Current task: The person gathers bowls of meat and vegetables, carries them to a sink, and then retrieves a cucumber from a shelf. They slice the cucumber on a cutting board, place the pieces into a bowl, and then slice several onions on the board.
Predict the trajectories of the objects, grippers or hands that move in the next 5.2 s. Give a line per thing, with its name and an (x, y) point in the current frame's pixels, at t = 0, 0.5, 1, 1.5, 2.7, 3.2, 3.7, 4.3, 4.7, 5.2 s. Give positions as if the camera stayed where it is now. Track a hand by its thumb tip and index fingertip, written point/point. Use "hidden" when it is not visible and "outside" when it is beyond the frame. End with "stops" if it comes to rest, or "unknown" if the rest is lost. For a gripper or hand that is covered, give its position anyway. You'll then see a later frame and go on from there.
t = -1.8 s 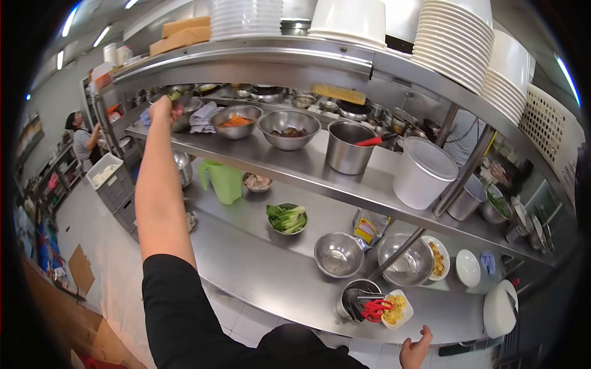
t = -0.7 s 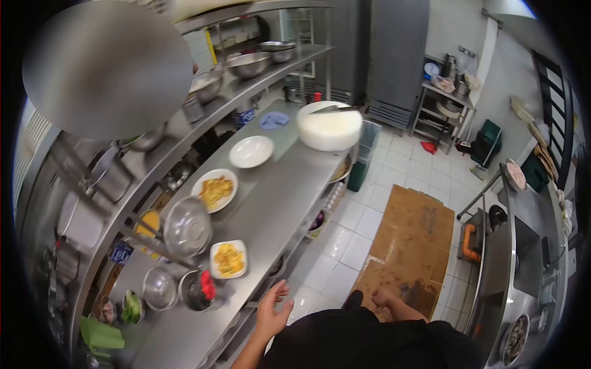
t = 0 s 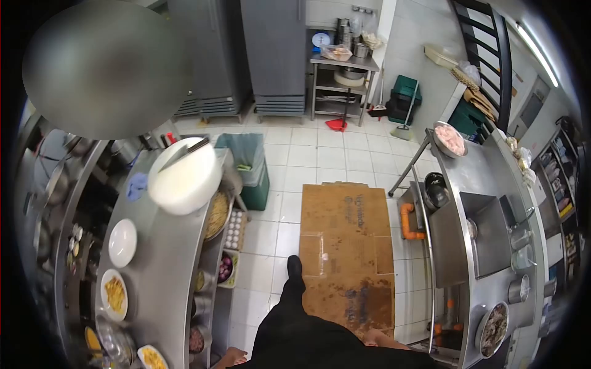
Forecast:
small steel cup: hidden hidden hidden hidden hidden hidden (326, 49) (323, 109) (247, 136) (215, 219)
left hand: (256, 355)/(255, 357) (286, 196)/(285, 190) (306, 172)/(302, 174) (320, 133)/(315, 135) (337, 94)/(334, 98) unknown
right hand: (362, 340)/(372, 343) (384, 219)/(384, 223) (385, 225)/(386, 230) (367, 93)/(368, 95) (351, 30)/(351, 29) unknown

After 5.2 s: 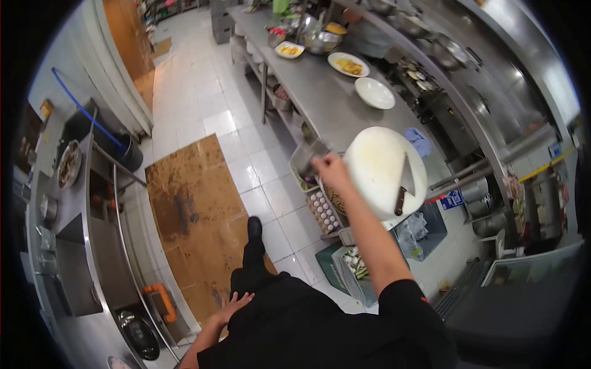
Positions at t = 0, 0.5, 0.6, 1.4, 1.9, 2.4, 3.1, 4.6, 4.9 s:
small steel cup: (312, 155) (360, 120) stops
steel bowl of red onions: (307, 171) (307, 171) (307, 171) (309, 174) (267, 172) (288, 105) (325, 99) stops
black-handled chef's knife: (404, 184) (404, 184) (404, 184) (404, 184) (404, 184) (404, 184) (387, 166) stops
left hand: (251, 303)/(253, 291) (243, 182)/(242, 175) (251, 179)/(250, 176) (303, 162)/(299, 164) (250, 165)/(250, 168) (272, 106)/(272, 109) (327, 92)/(329, 88) (378, 146)/(386, 137) (376, 143)/(382, 139)
right hand: (314, 159)/(323, 164) (312, 109)/(319, 98) (306, 111)/(308, 94) (305, 121)/(308, 102) (303, 114)/(306, 97) (346, 109)/(354, 101) (401, 169)/(401, 165) (396, 160)/(401, 164) (394, 166)/(399, 165)

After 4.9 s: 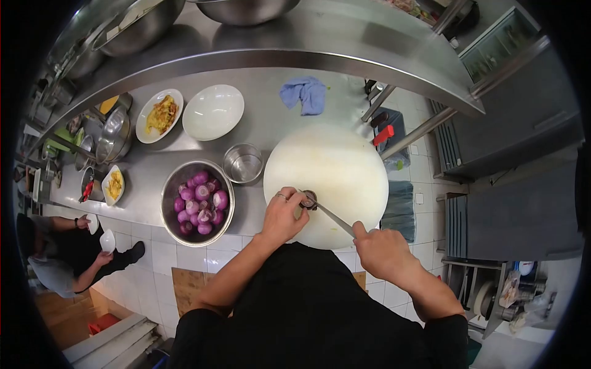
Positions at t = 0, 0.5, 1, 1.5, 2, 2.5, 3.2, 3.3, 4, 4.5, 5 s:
black-handled chef's knife: (336, 220) (340, 186) (405, 213) (353, 222) (351, 221) (348, 218) (356, 220) (354, 223) (349, 221) (341, 216) (343, 227)
peeled red onion: (307, 199) (306, 193) (304, 194) (323, 208) (323, 208) (323, 207) (322, 212) (324, 211) (322, 209) (322, 211) (347, 196)
left hand: (304, 208)/(304, 196) (308, 194)/(306, 184) (306, 197)/(303, 187) (320, 209)/(320, 203) (318, 209)/(319, 205) (316, 208)/(318, 205) (316, 208)/(315, 204) (317, 205)/(317, 201) (314, 208)/(315, 206) (313, 208)/(314, 205) (340, 168)/(340, 164)
right hand: (364, 244)/(366, 234) (354, 205)/(360, 202) (395, 237)/(400, 237) (367, 244)/(371, 239) (366, 243)/(369, 237) (370, 240)/(368, 234) (363, 241)/(368, 237) (362, 242)/(367, 238) (363, 243)/(361, 238) (353, 239)/(356, 235) (353, 244)/(356, 238)

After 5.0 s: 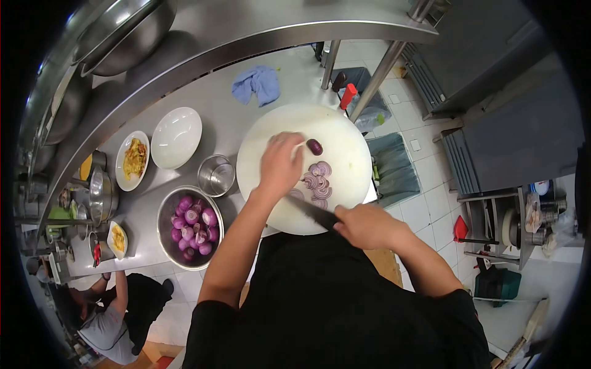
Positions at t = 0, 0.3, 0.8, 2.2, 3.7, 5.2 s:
black-handled chef's knife: (314, 212) (327, 194) (306, 197) (298, 203) (315, 182) (307, 193)
red onion half: (314, 147) (273, 144) (293, 198) (289, 201) hidden hidden
peeled red onion: hidden hidden hidden hidden (213, 199) (286, 192)
left hand: (301, 148)/(300, 145) (281, 145)/(279, 136) (288, 198)/(286, 195) (284, 202)/(283, 199) (223, 198)/(205, 194) (284, 193)/(285, 191)
right hand: (340, 223)/(344, 215) (348, 207)/(354, 205) (344, 211)/(340, 204) (337, 217)/(333, 211) (339, 196)/(346, 190) (344, 207)/(340, 199)

